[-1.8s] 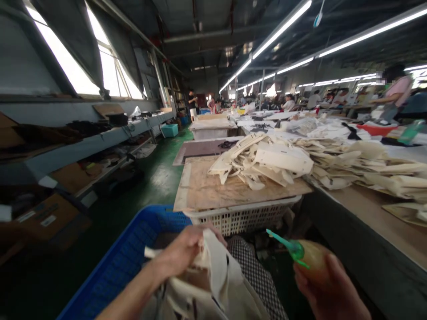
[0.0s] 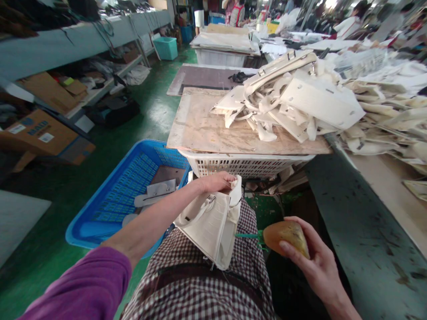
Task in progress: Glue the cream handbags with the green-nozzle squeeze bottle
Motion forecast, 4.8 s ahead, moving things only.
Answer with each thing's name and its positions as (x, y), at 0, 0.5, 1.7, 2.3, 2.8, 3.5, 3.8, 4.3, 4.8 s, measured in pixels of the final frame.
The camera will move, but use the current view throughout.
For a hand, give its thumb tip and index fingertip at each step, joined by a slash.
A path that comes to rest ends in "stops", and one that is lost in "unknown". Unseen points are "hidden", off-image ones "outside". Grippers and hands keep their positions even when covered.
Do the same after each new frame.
green-nozzle glue squeeze bottle: (284, 238) (284, 241) (282, 248) (283, 252) (308, 251) (280, 240) (275, 233) (274, 241) (275, 243)
cream handbag: (212, 222) (212, 222) (212, 223) (212, 223) (210, 204) (211, 207) (208, 207) (204, 206) (202, 207)
left hand: (232, 192)/(234, 194) (235, 191)/(235, 194) (233, 192)/(234, 193) (233, 192)/(235, 194) (225, 182)/(229, 190) (222, 188)/(230, 193) (220, 191)/(227, 195) (217, 197)/(226, 201) (217, 201)/(226, 204)
right hand: (281, 242)/(286, 222) (281, 244)/(287, 226) (280, 251)/(287, 232) (283, 253)/(285, 234) (319, 249)/(307, 236) (281, 239)/(285, 229) (275, 232)/(280, 222) (275, 237)/(277, 229) (275, 241)/(278, 234)

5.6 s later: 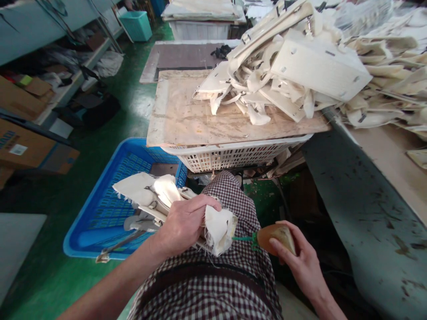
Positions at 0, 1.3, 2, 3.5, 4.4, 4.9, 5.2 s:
green-nozzle glue squeeze bottle: (274, 240) hidden (277, 247) (273, 265) (273, 252) (285, 241) (293, 239)
cream handbag: (183, 216) (178, 219) (177, 222) (180, 220) (180, 219) (182, 219) (191, 209)
left hand: (208, 210)/(219, 212) (202, 216)/(213, 216) (200, 230)/(210, 228) (201, 227)/(211, 224) (199, 225)/(211, 225) (199, 209)/(213, 213) (206, 185)/(215, 194)

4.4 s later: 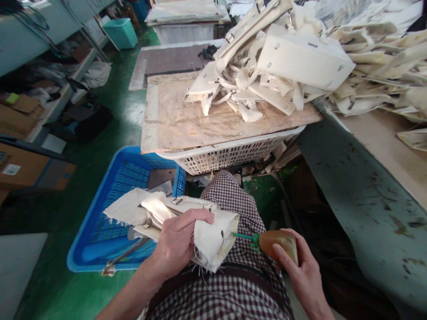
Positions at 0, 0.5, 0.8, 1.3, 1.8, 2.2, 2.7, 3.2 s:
green-nozzle glue squeeze bottle: (276, 245) (286, 233) (294, 231) (289, 227) (275, 204) (271, 199) (271, 202) (272, 207)
cream handbag: (180, 222) (182, 222) (190, 212) (199, 203) (202, 200) stops
left hand: (200, 227)/(211, 225) (198, 211)/(212, 213) (203, 187)/(213, 194) (205, 172)/(214, 176) (208, 170)/(217, 174) (207, 170)/(218, 172) (210, 169)/(220, 173) (211, 169)/(222, 171)
right hand: (276, 244)/(282, 233) (289, 228)/(286, 227) (298, 225)/(293, 223) (291, 225)/(293, 215) (274, 207)/(282, 192) (268, 202)/(278, 185) (268, 205)/(277, 188) (268, 210)/(276, 193)

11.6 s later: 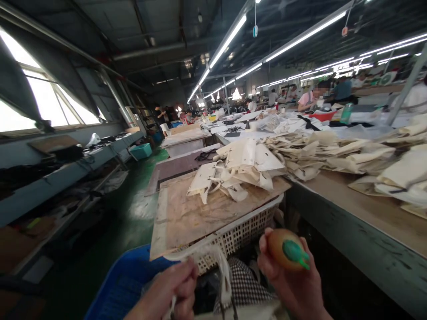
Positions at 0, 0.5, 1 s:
green-nozzle glue squeeze bottle: (286, 250) (287, 258) (289, 266)
cream handbag: (230, 307) outside outside

